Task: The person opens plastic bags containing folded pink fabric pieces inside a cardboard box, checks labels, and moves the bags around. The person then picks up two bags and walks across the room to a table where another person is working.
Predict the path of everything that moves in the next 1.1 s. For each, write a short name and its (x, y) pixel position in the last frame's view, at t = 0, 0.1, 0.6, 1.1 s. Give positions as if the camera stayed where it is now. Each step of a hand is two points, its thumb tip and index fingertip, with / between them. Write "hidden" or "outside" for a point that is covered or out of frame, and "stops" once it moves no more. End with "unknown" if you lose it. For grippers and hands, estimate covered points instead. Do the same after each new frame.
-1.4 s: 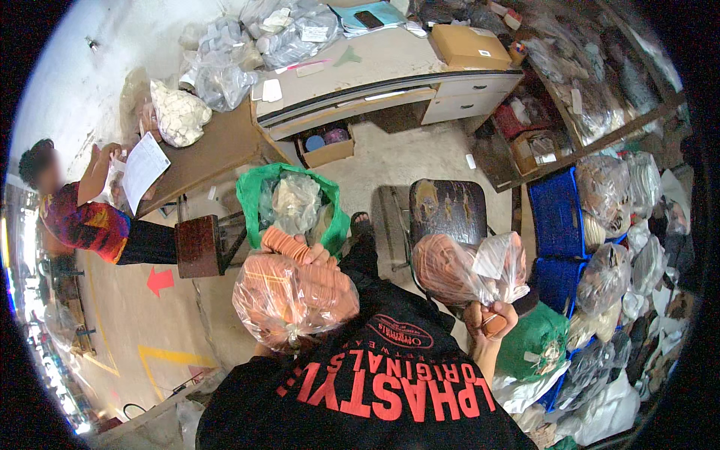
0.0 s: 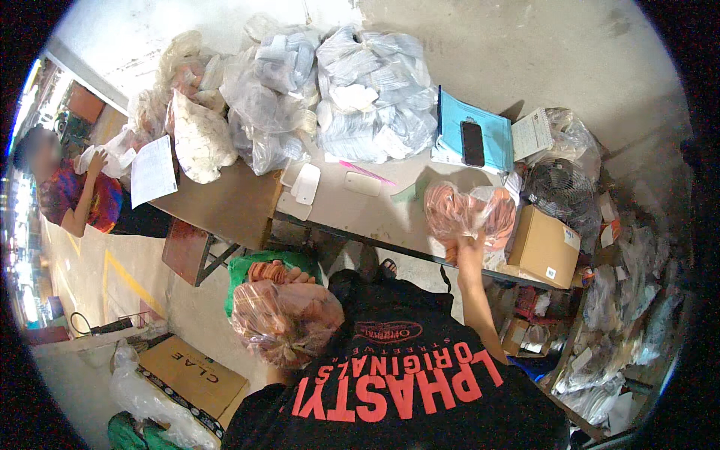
knotted clear bag of pink pieces: (287, 322) (292, 310) (314, 215) (390, 208)
banded stack of pink fabric pieces: (278, 272) (284, 261) (289, 219) (294, 189)
left hand: (249, 269)/(271, 275) (256, 260)/(279, 265) (291, 181)/(314, 187) (272, 163)/(299, 173)
right hand: (458, 234)/(468, 222) (435, 236)/(443, 218) (353, 228)/(358, 229) (410, 218)/(416, 226)

